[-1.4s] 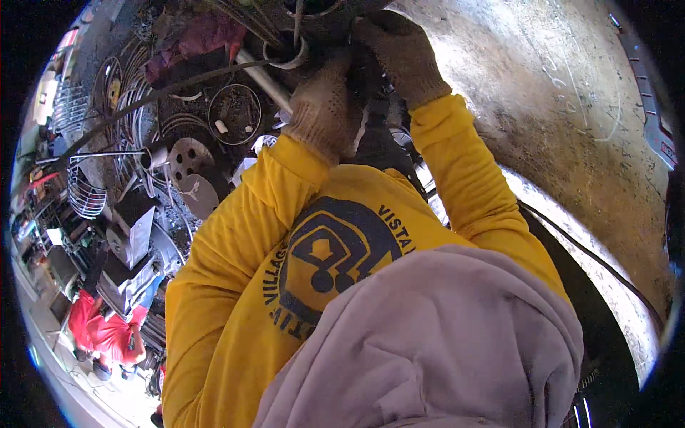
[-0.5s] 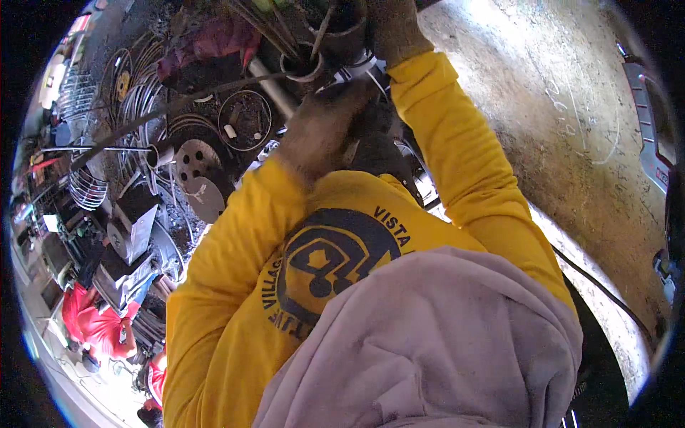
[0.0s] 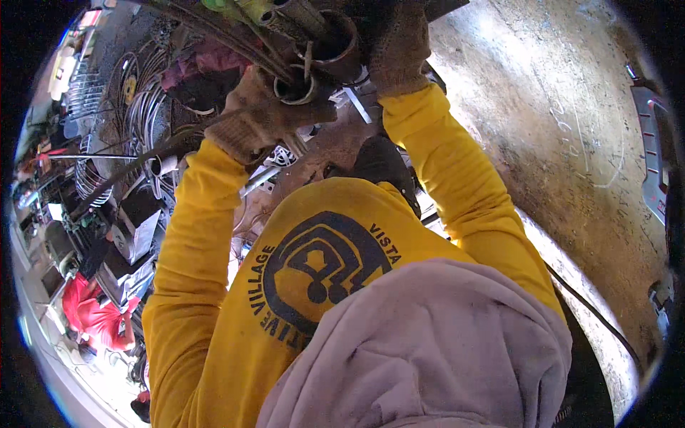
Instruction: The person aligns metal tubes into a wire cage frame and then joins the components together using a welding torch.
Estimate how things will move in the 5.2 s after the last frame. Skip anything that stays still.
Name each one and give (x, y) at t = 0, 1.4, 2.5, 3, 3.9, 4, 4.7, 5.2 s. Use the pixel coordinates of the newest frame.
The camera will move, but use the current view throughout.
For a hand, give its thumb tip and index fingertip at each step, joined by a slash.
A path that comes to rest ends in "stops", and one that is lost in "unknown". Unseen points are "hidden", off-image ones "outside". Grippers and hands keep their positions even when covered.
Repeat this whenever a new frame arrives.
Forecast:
short curved metal rod: hidden hidden (349, 191) (257, 253) (177, 232) (183, 232) (222, 230) (305, 189)
left hand: (325, 107)/(321, 66) (300, 63)/(326, 57) (322, 189)/(333, 172) (245, 233)/(259, 219) (223, 211)/(217, 190) (219, 211)/(198, 194) (217, 231)/(223, 205) (282, 200)/(299, 185)
right hand: outside (372, 55)/(376, 36) (372, 154)/(365, 134) (214, 272)/(185, 183) (149, 292)/(132, 251) (148, 295)/(128, 252) (189, 217)/(169, 176) (314, 178)/(303, 167)

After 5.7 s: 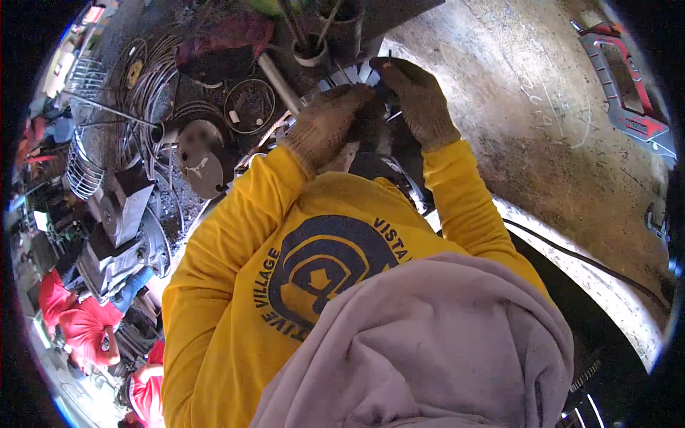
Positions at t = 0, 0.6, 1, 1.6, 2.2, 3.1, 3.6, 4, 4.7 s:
left hand: (369, 112)/(375, 98) (375, 80)/(370, 67) (375, 92)/(373, 78) (377, 85)/(371, 71) (378, 78)/(369, 71) (373, 91)/(363, 67) (367, 94)/(357, 71) (379, 91)/(365, 66) (380, 107)/(361, 77)
right hand: (386, 70)/(378, 69) (362, 38)/(357, 30) (360, 33)/(353, 32) (353, 32)/(352, 32) (352, 25)/(348, 35) (356, 31)/(352, 32) (358, 29)/(354, 29) (381, 32)/(379, 21) (368, 30)/(378, 12)

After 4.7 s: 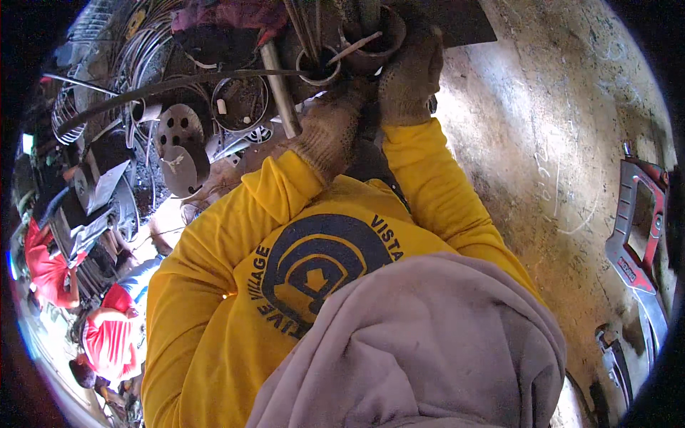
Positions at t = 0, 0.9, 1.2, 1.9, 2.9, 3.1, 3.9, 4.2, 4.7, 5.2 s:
short curved metal rod: hidden hidden hidden hidden hidden hidden hidden hidden (365, 138) (377, 112)
left hand: (381, 132)/(371, 94) (359, 120)/(364, 86) (369, 122)/(375, 92) (334, 126)/(311, 82) (326, 81)/(338, 44) (326, 89)/(321, 64) (377, 122)/(371, 88) (390, 137)/(384, 106) (381, 136)/(380, 115) (356, 128)/(369, 111)
right hand: (398, 42)/(418, 25) (392, 41)/(400, 15) (386, 32)/(387, 7) (396, 28)/(392, 7) (409, 8)/(351, 2) (381, 22)/(373, 4) (418, 53)/(418, 38) (382, 78)/(387, 66) (372, 122)/(369, 106) (403, 102)/(402, 95)

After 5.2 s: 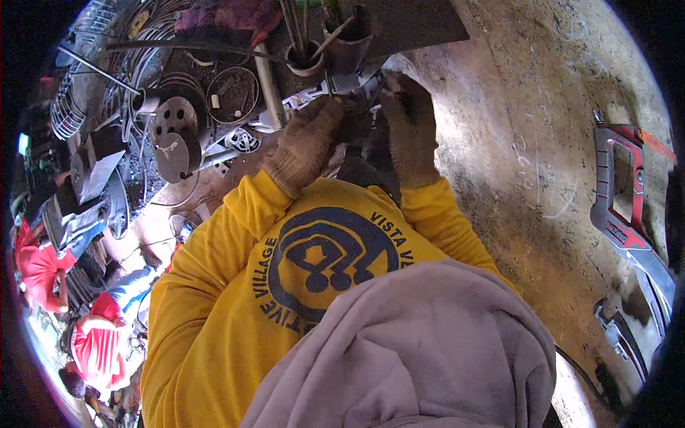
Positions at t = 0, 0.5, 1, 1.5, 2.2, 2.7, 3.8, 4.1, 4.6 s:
short curved metal rod: (359, 107) (358, 80) hidden hidden hidden hidden hidden hidden hidden
left hand: (339, 122)/(351, 106) (358, 109)/(359, 87) (358, 110)/(357, 87) (364, 121)/(356, 77) (355, 96)/(354, 77) (357, 93)/(360, 80) (334, 88)/(333, 70) (335, 81)/(334, 59) (339, 82)/(336, 64)
right hand: (382, 96)/(381, 91) (371, 62)/(371, 63) (371, 53)/(369, 49) (373, 56)/(368, 51) (364, 43)/(368, 47) (369, 40)/(365, 43) (409, 25)/(375, 8) (388, 27)/(367, 13) (368, 35)/(363, 17)

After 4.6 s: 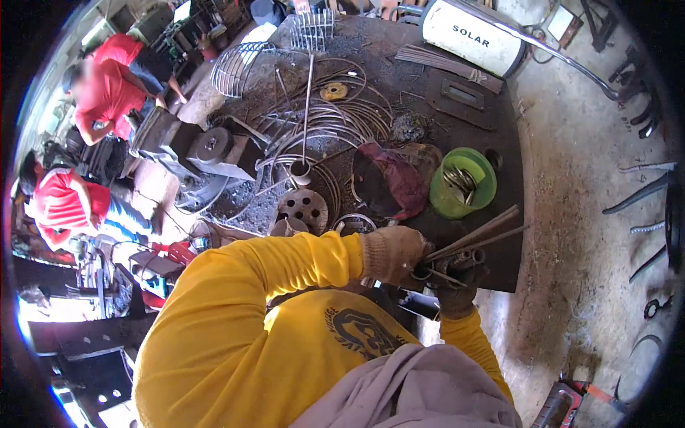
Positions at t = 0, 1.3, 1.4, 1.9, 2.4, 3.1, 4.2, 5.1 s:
short curved metal rod: hidden hidden hidden hidden hidden (353, 321) (199, 267) (179, 229)
left hand: (422, 285)/(427, 269) (416, 305)/(427, 289) (414, 301)/(426, 282) (409, 300)/(414, 292) (398, 304)/(410, 297) (333, 320)/(342, 302) (202, 267)/(204, 247) (181, 226)/(187, 228)
right hand: (458, 259)/(462, 239) (486, 254)/(480, 233) (488, 254)/(477, 232) (462, 286)/(456, 271) (444, 273)/(437, 265) (397, 330)/(417, 312) (226, 215)/(234, 195) (141, 149)/(159, 127)

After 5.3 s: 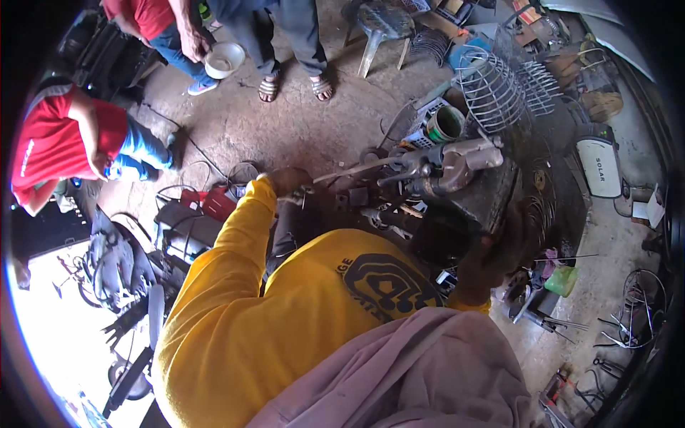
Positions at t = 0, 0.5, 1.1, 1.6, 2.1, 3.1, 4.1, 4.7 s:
short curved metal rod: (303, 198) (328, 141) (358, 82) (428, 55) (459, 65) (467, 84) stops
left hand: (307, 194)/(313, 193) (325, 123)/(328, 125) (373, 78)/(371, 82) (441, 47)/(446, 52) (455, 59)/(448, 64) (457, 64)/(454, 71) stops
right hand: (486, 238)/(518, 206) (498, 244)/(522, 245) (497, 296)/(504, 289) (376, 119)/(385, 128) (437, 60)/(444, 62) (452, 83)/(443, 82) (449, 77)/(443, 78) (450, 82)/(445, 85)

